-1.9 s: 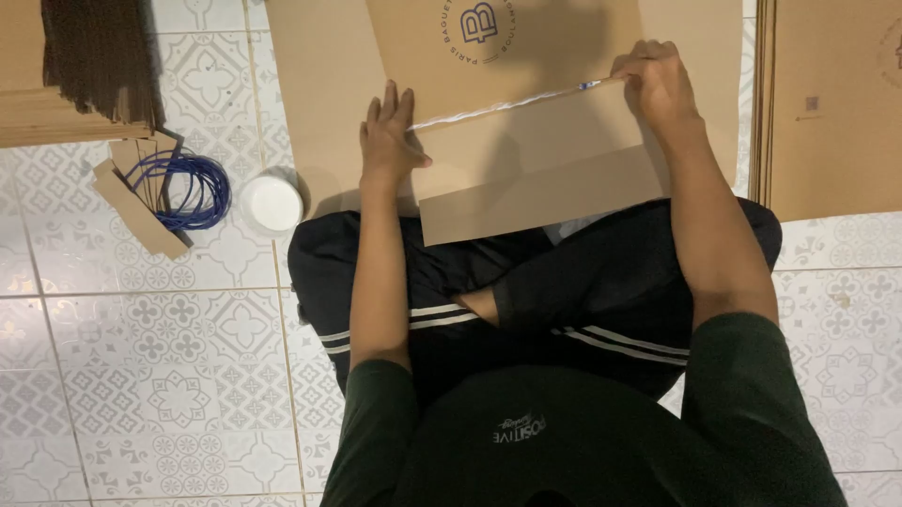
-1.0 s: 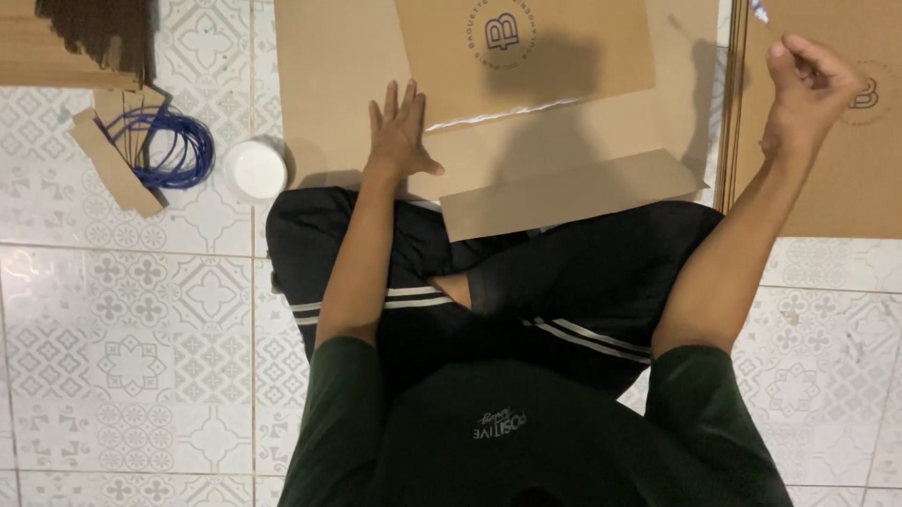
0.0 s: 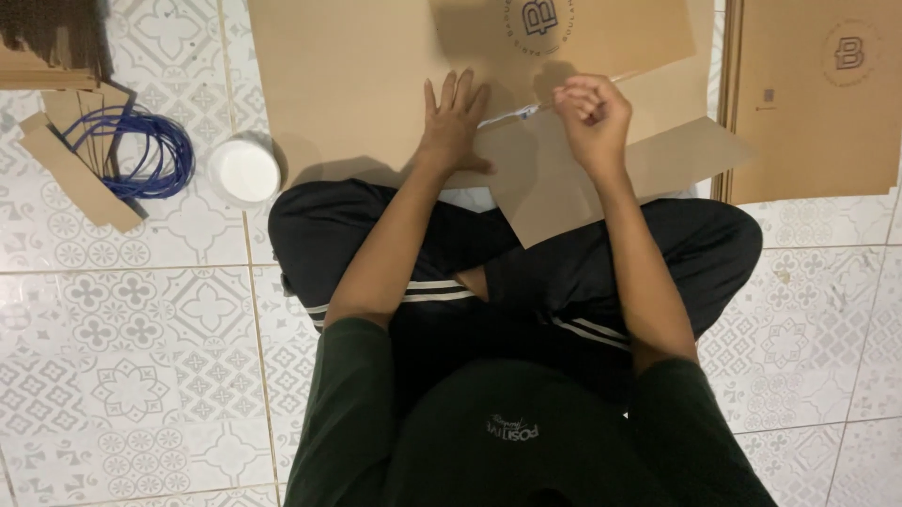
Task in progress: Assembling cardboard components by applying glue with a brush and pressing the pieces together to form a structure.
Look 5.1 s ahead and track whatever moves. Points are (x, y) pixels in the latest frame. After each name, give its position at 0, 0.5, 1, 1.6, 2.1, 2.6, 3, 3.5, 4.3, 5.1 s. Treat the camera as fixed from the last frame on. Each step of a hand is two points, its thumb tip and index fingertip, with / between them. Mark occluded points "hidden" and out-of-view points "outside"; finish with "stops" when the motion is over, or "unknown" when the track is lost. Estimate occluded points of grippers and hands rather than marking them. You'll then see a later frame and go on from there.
small glue brush with blue band: (543, 107) (496, 115) (495, 116) (495, 105) (499, 108) (497, 105) (507, 93) (500, 110) (512, 97) (503, 95)
left hand: (494, 172)/(485, 86) (482, 157)/(476, 89) (490, 158)/(478, 92) (491, 158)/(478, 87) (497, 164)/(477, 84) (489, 160)/(473, 82) (488, 161)/(472, 86) (484, 162)/(471, 89) (507, 200)/(484, 175) (488, 193)/(477, 174)
right hand: (556, 96)/(564, 85) (496, 101)/(503, 99) (494, 105)/(501, 102) (500, 97)/(506, 95) (501, 96)/(509, 98) (505, 94)/(507, 95) (510, 85)/(513, 88) (503, 102)/(506, 104) (514, 91)/(516, 95) (510, 84)/(508, 92)

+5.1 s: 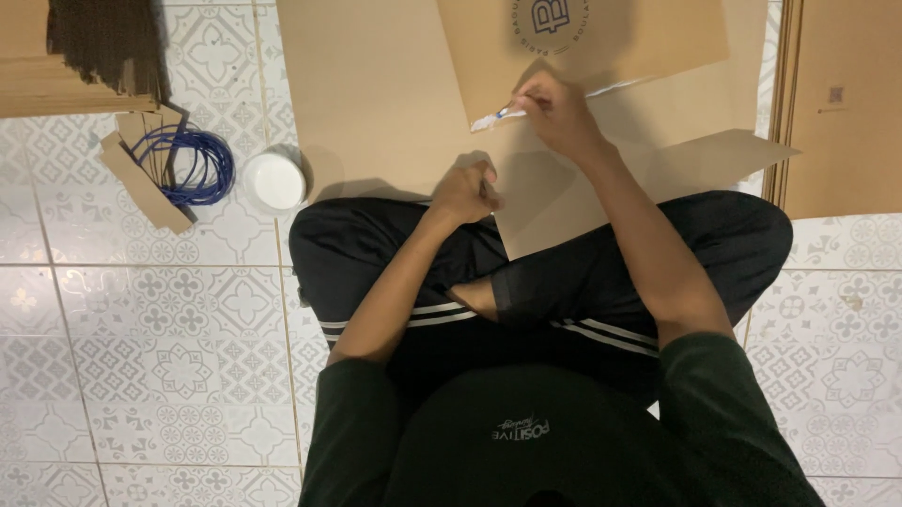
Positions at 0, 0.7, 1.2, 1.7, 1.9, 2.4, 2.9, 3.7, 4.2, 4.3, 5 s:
brown paper bag blank with logo and folded flap: (591, 73) (581, 75) (579, 75) (574, 75) (572, 77) (569, 77) (565, 78) (562, 78) stops
left hand: (501, 203)/(492, 184) (489, 204)/(486, 183) (482, 201)/(483, 184) (478, 199)/(478, 185) (477, 202)/(476, 185) (474, 201)/(472, 186) (469, 200)/(470, 186) (461, 199)/(463, 192) (453, 198)/(460, 195) (454, 195)/(460, 196) (451, 190)/(454, 192)
right hand: (518, 96)/(517, 104) (512, 93)/(515, 96) (507, 99)/(511, 106) (506, 103)/(513, 104) (514, 92)/(517, 93) (514, 93)/(518, 95) (512, 100)/(516, 103) (521, 90)/(524, 92) (526, 86)/(530, 89) (522, 90)/(526, 91) (520, 92)/(524, 95)

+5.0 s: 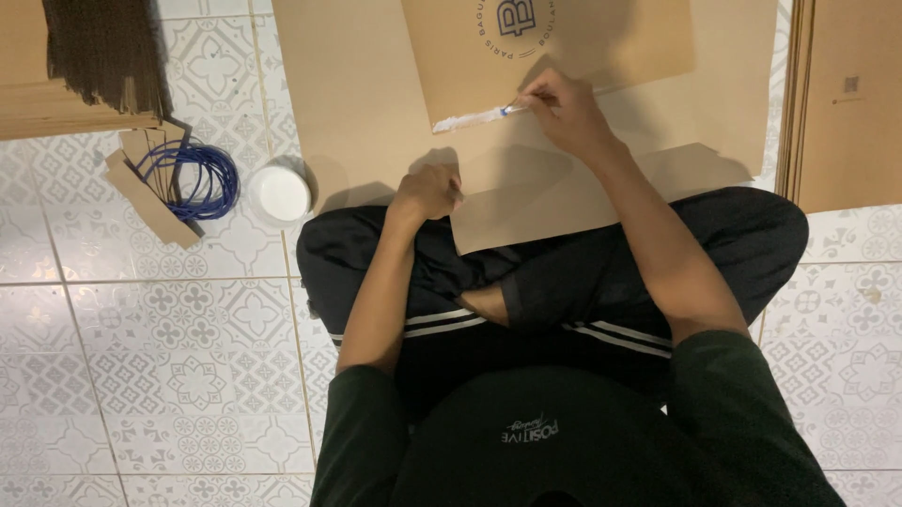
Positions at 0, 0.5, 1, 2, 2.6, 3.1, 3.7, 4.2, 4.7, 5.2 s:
small glue brush with blue band: (516, 103) (526, 95) (521, 104) (532, 94) (536, 89) (534, 92) (540, 85) (534, 95) (531, 95) (538, 89)
brown paper bag blank with logo and folded flap: (557, 79) (554, 79) (552, 78) (542, 82) (539, 81) (537, 80) (532, 82) (528, 83) stops
left hand: (454, 196)/(458, 198) (446, 199)/(454, 200) (438, 198)/(452, 200) (425, 200)/(440, 201) (428, 198)/(436, 197) (426, 197)/(435, 195) (423, 198)/(429, 194) (419, 194)/(425, 193) (407, 193)/(423, 190) (404, 197)/(421, 190)
right hand: (522, 97)/(526, 99) (533, 86)/(535, 89) (525, 95)/(528, 99) (533, 86)/(540, 90) (543, 81)/(546, 82) (539, 82)/(544, 87) (546, 80)/(550, 79) (541, 84)/(546, 87) (540, 86)/(547, 86) (542, 79)/(549, 84)

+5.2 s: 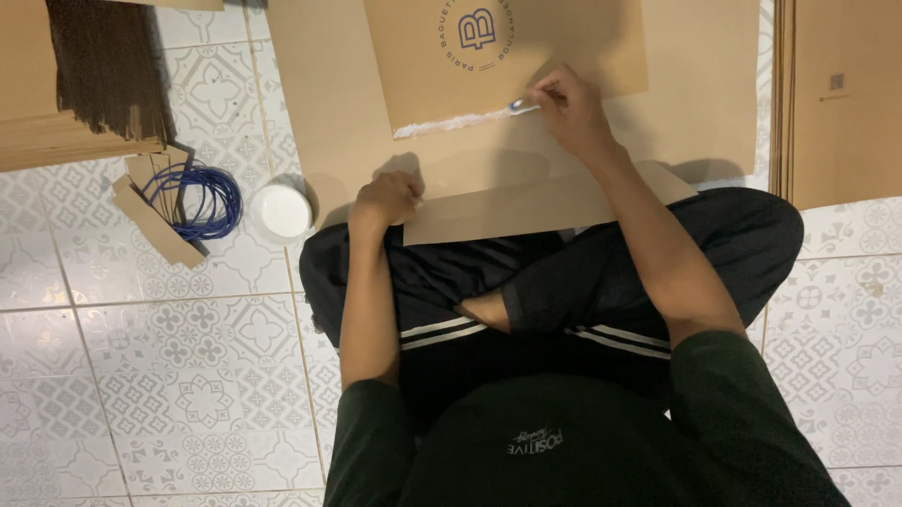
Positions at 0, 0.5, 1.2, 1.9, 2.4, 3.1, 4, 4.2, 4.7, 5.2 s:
small glue brush with blue band: (527, 100) (523, 104) (522, 108) (530, 100) (528, 106) (540, 95) (548, 95) (538, 104) (549, 97) (555, 94)
left hand: (402, 209)/(418, 202) (398, 205)/(413, 200) (398, 203)/(414, 200) (392, 203)/(410, 199) (394, 200)/(408, 198) (392, 202)/(406, 196) (394, 199)/(404, 197) (385, 201)/(403, 198) (395, 198)/(403, 195) (388, 195)/(403, 195)
right hand: (530, 91)/(538, 94) (529, 97)/(534, 97) (526, 99)/(532, 101) (534, 91)/(540, 95) (533, 98)/(543, 103) (546, 86)/(550, 91) (556, 86)/(559, 89) (542, 98)/(548, 100) (555, 88)/(559, 91) (564, 84)/(567, 89)

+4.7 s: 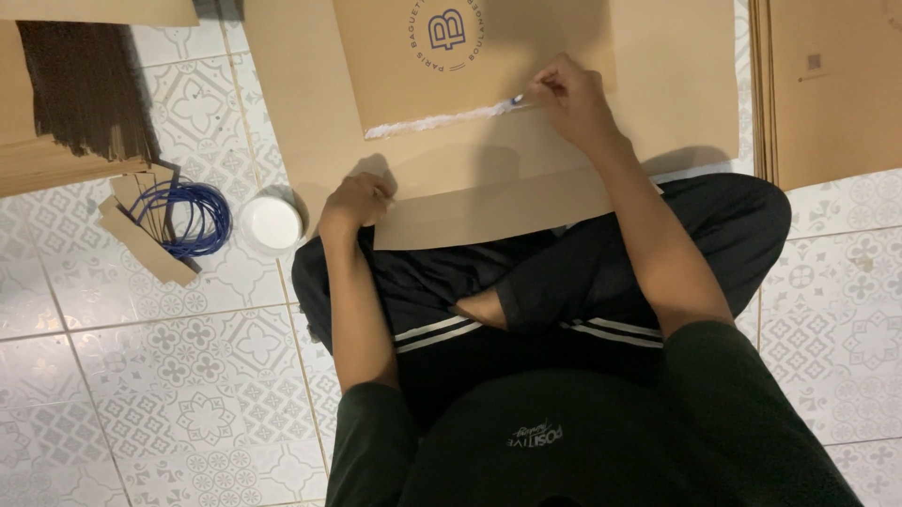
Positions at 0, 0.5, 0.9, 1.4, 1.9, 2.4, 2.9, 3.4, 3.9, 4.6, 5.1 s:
small glue brush with blue band: (528, 93) (534, 90) (534, 94) (544, 88) (540, 98) (545, 98) (554, 94) (562, 72) (477, 123) (420, 106) (413, 101)
brown paper bag blank with logo and folded flap: (485, 93) (485, 94) (484, 94) (483, 95) (481, 95) (479, 96) (475, 96) (475, 97) (461, 104) (460, 99) (454, 99)
left hand: (382, 203)/(391, 200) (376, 200)/(391, 200) (373, 203)/(389, 202) (366, 207)/(388, 200) (375, 205)/(386, 198) (363, 211)/(382, 197) (357, 212)/(379, 198) (379, 209)/(379, 202) (282, 228)/(271, 210) (359, 140)/(352, 110) (354, 132)/(365, 115)
right hand: (533, 84)/(538, 86) (542, 79)/(545, 84) (536, 83)/(543, 88) (544, 79)/(551, 81) (544, 87)/(549, 91) (547, 89)/(558, 90) (560, 78)/(569, 80) (585, 57)/(590, 66) (482, 109)/(494, 106) (429, 100)/(432, 108) (433, 89)/(429, 101)

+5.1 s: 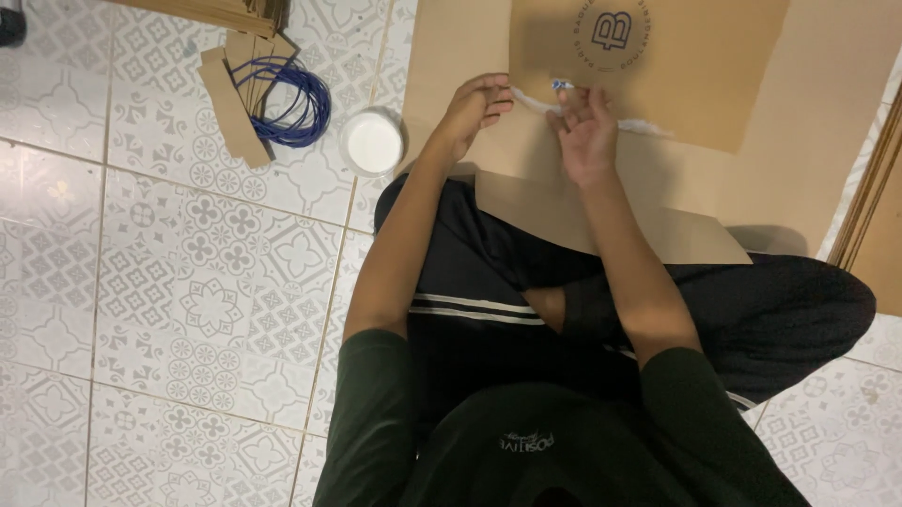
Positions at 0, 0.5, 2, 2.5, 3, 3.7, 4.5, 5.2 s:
small glue brush with blue band: (571, 87) (564, 85) (601, 66) (587, 73) (519, 110) (346, 132) (368, 115) (732, 114)
left hand: (495, 92)/(510, 80) (501, 108)/(516, 74) (485, 143)/(533, 107) (521, 147)/(534, 138) (498, 118)/(468, 114) (282, 185)/(300, 178) (318, 168)/(296, 157) (598, 165)/(600, 126)
right hand: (597, 83)/(585, 94) (589, 82)/(578, 87) (628, 68)/(625, 57) (615, 73)/(611, 70) (546, 93)/(549, 104) (344, 127)/(345, 126) (376, 88)/(387, 87) (772, 93)/(788, 96)

